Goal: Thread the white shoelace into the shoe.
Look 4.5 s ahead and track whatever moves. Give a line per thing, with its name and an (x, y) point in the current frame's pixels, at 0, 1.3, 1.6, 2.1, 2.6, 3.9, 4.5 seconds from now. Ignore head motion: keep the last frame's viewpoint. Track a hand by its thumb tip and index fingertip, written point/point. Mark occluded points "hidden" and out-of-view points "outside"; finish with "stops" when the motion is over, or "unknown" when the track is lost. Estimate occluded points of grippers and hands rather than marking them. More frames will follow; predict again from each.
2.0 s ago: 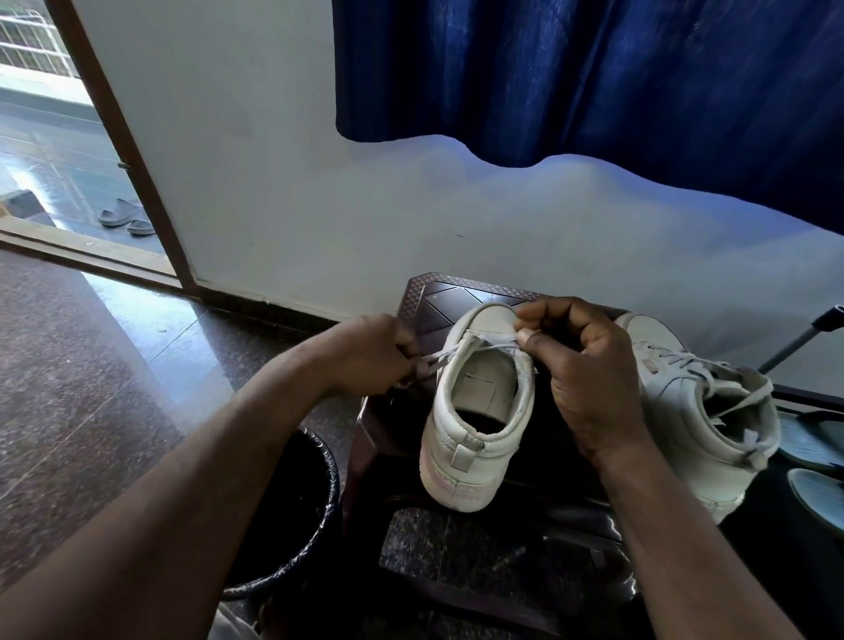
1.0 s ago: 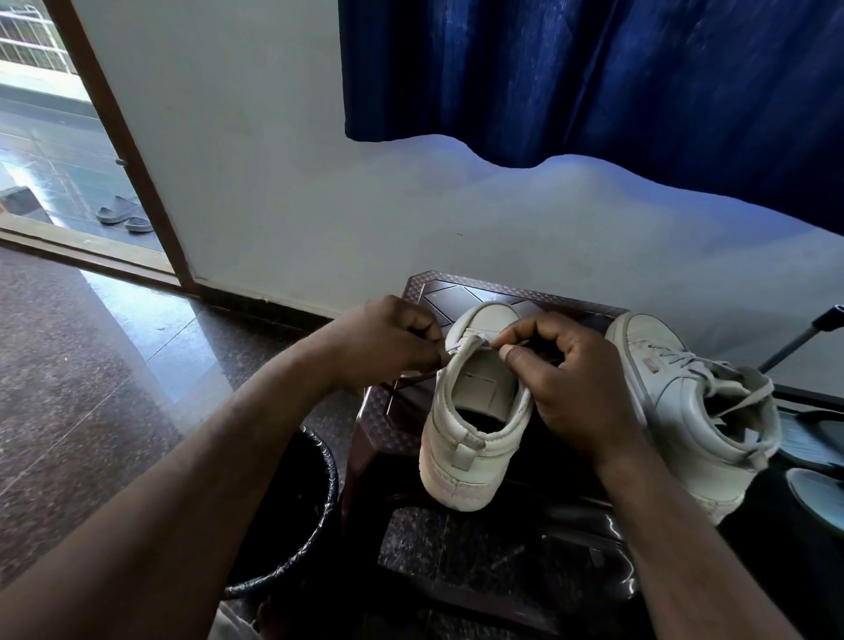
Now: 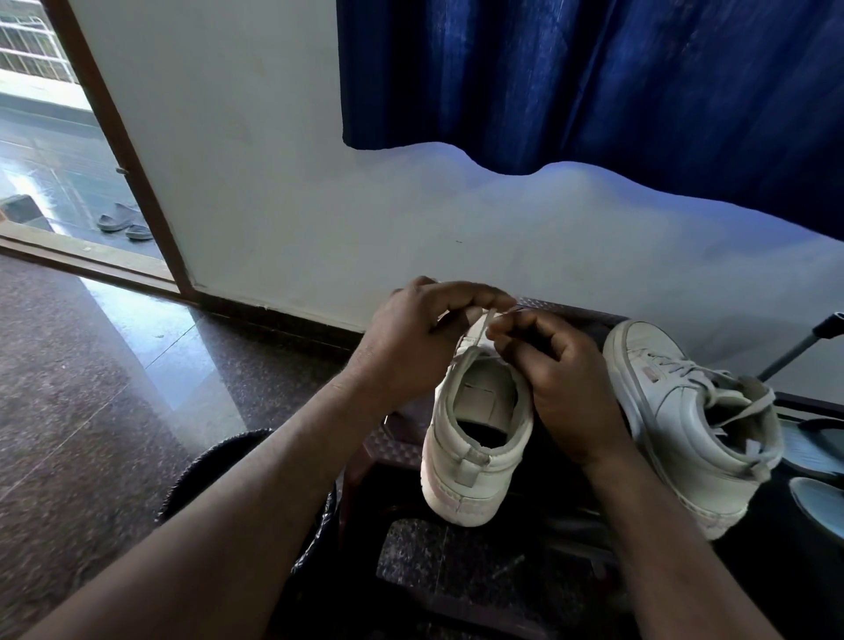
white shoelace: (485, 330) (535, 338) (506, 343) (503, 334) (519, 348) (490, 345) (506, 336)
left hand: (475, 311)/(510, 301) (502, 312)/(500, 294) (506, 319)/(505, 294) (455, 307)/(460, 285) (432, 324)/(444, 307) (473, 317)/(490, 303) (504, 305)/(501, 324)
right hand: (500, 335)/(492, 327) (625, 291)/(633, 293) (568, 302)/(580, 296) (651, 278)/(639, 301) (640, 291)/(633, 292) (531, 320)/(521, 342) (522, 323)/(514, 344)

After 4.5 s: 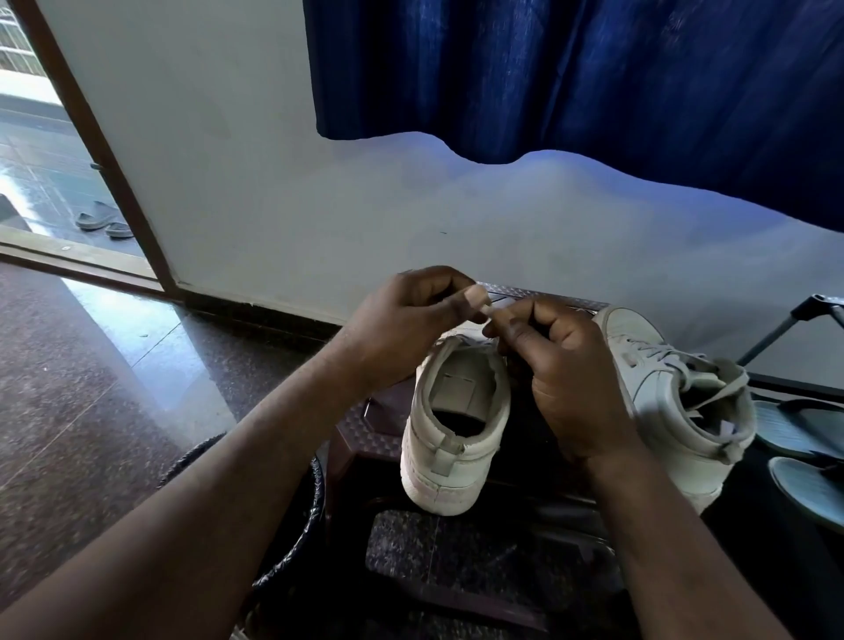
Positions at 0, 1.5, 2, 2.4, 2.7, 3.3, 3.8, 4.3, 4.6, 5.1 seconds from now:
white shoelace: (483, 325) (499, 348) (489, 341) (507, 344) (526, 335) (544, 331) (565, 333) (570, 318) (563, 321) (554, 322)
left hand: (480, 293)/(478, 312) (483, 339)/(485, 344) (476, 339)/(476, 350) (489, 340)/(478, 353) (482, 340)/(476, 353) (474, 332)/(468, 347) (474, 330)/(469, 347) (479, 329)/(468, 347) stops
right hand: (498, 311)/(491, 332) (504, 349)/(504, 360) (514, 336)/(493, 353) (496, 352)/(491, 350) (555, 309)/(545, 326) (512, 315)/(510, 355) (513, 316)/(506, 347) (496, 320)/(511, 363) (592, 292)/(579, 315) (581, 294)/(579, 318)

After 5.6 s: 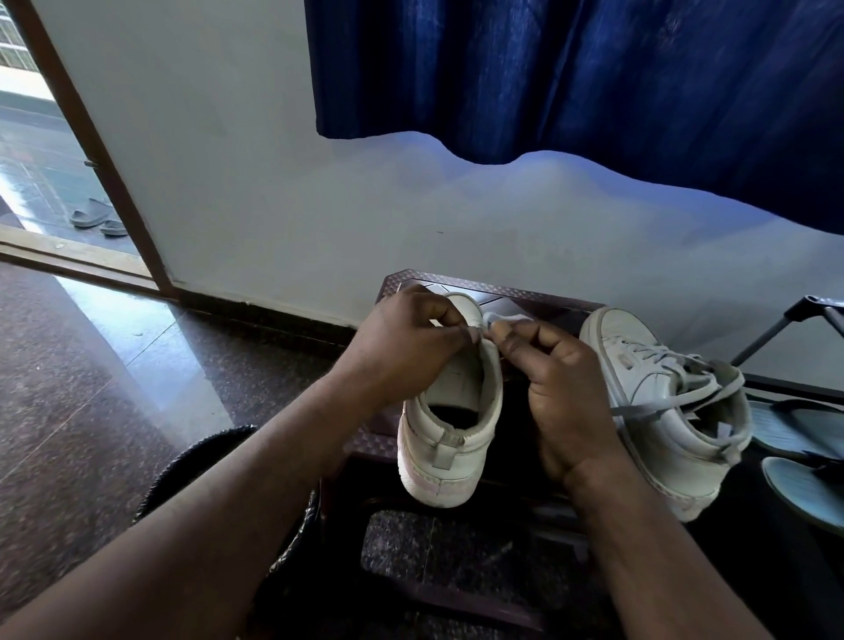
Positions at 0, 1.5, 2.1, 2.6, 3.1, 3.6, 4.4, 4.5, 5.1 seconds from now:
white shoelace: (501, 322) (468, 339) (466, 338) (461, 338) (464, 338) (464, 337) (481, 343) (501, 340) (520, 324)
left hand: (476, 326)/(460, 343) (457, 317)/(447, 333) (441, 325)/(426, 348) (430, 333)/(426, 353) (429, 345)/(435, 334) (432, 345)/(428, 364) (418, 348)/(416, 324) (413, 351)/(422, 328) (481, 286)/(488, 288)
right hand: (493, 321)/(486, 341) (508, 329)/(514, 335) (490, 347)/(487, 359) (492, 349)/(487, 358) (494, 350)/(507, 364) (494, 348)/(493, 373) (517, 347)/(525, 357) (551, 330)/(556, 341) (545, 313)/(533, 321)

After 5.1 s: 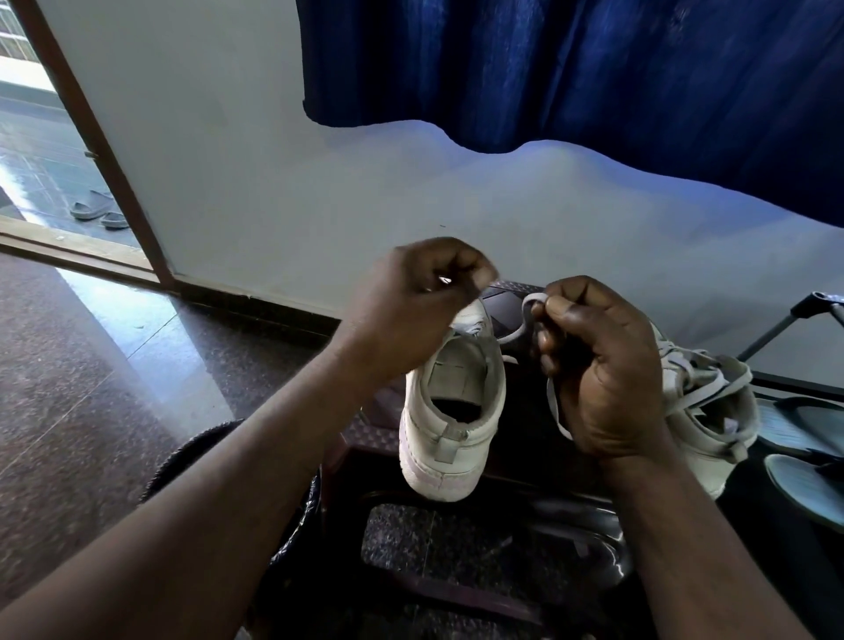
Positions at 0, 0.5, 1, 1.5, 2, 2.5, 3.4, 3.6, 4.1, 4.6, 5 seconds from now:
white shoelace: (525, 317) (526, 287) (523, 292) (511, 297) (500, 302) (508, 303) (440, 322) (440, 321) (434, 319) (456, 336) (462, 338)
left hand: (486, 278)/(493, 279) (485, 292)/(478, 302) (474, 291)/(470, 298) (484, 286)/(481, 281) (448, 295)/(446, 309) (446, 292)/(440, 298) (424, 328)/(421, 335) (425, 329)/(422, 337) (426, 322)/(427, 330) (380, 326)/(376, 330) (427, 331)/(422, 342)
right hand: (551, 306)/(539, 313) (586, 302)/(581, 306) (581, 301)/(576, 309) (553, 309)/(542, 322) (549, 309)/(542, 325) (593, 285)/(592, 295) (451, 325)/(451, 329) (452, 324)/(458, 321) (437, 330)/(448, 324) (510, 292)/(508, 293) (499, 293)/(494, 308)

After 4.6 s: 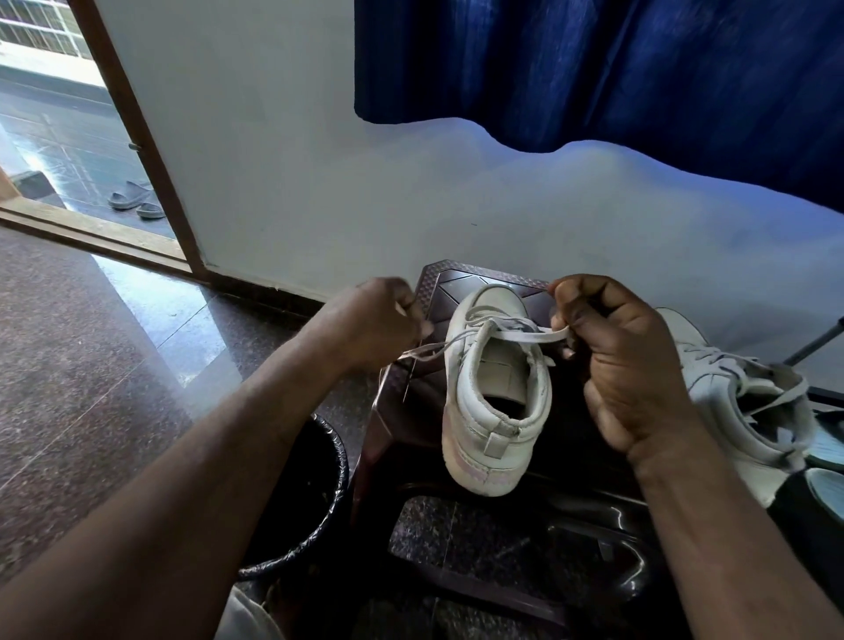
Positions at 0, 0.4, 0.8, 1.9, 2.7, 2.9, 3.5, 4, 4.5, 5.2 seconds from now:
white shoelace: (501, 334) (506, 336) (509, 323) (522, 334) (502, 328) (451, 344) (436, 359) (410, 373) (383, 386) (383, 386)
left hand: (423, 322)/(419, 325) (471, 328)/(467, 339) (412, 353)/(392, 356) (470, 329)/(466, 334) (472, 333)/(465, 346) (432, 367)/(407, 372) (454, 357)/(424, 366) (467, 338)/(453, 346) (503, 366)/(485, 321) (468, 362)/(480, 321)
right hand: (561, 291)/(558, 292) (547, 292)/(540, 307) (648, 258)/(632, 267) (592, 276)/(594, 267) (550, 297)/(550, 281) (532, 314)/(532, 291) (509, 329)/(509, 312) (488, 378)/(503, 353) (515, 380)/(488, 326) (524, 323)/(527, 322)

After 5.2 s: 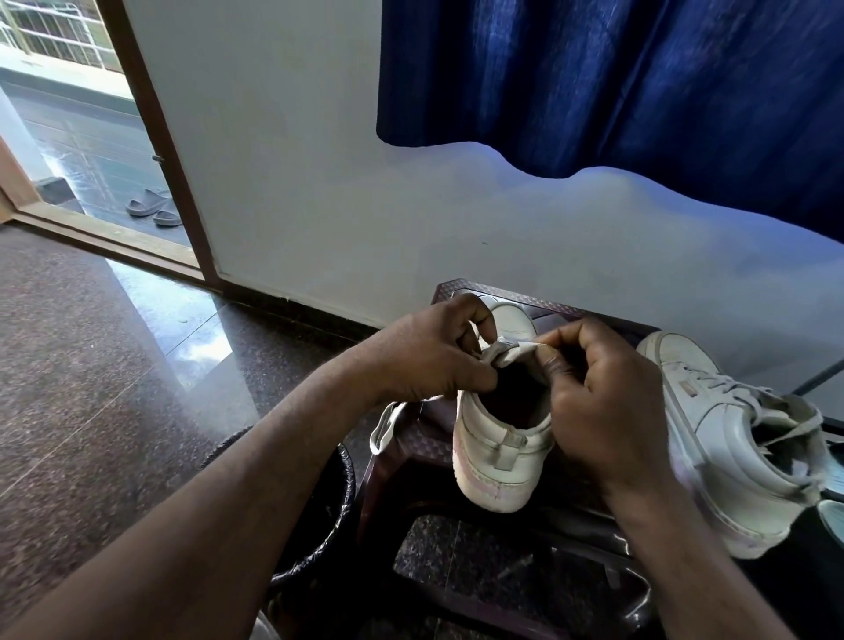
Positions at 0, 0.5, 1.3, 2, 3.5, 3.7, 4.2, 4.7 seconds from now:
white shoelace: (393, 416) (509, 346) (519, 345) (528, 344) (451, 390) (452, 389) (467, 380) (538, 345)
left hand: (487, 385)/(498, 344) (518, 356)/(510, 341) (524, 321)/(506, 331) (528, 343)/(511, 341) (450, 358)/(478, 359) (461, 344)/(476, 355) (490, 328)/(487, 320) (505, 325)/(502, 306)
right hand: (541, 348)/(545, 347) (536, 354)/(539, 348) (550, 336)/(559, 351) (532, 346)/(544, 342) (540, 349)/(543, 347) (540, 348)/(544, 349) (537, 350)/(542, 348) (562, 334)/(546, 343)

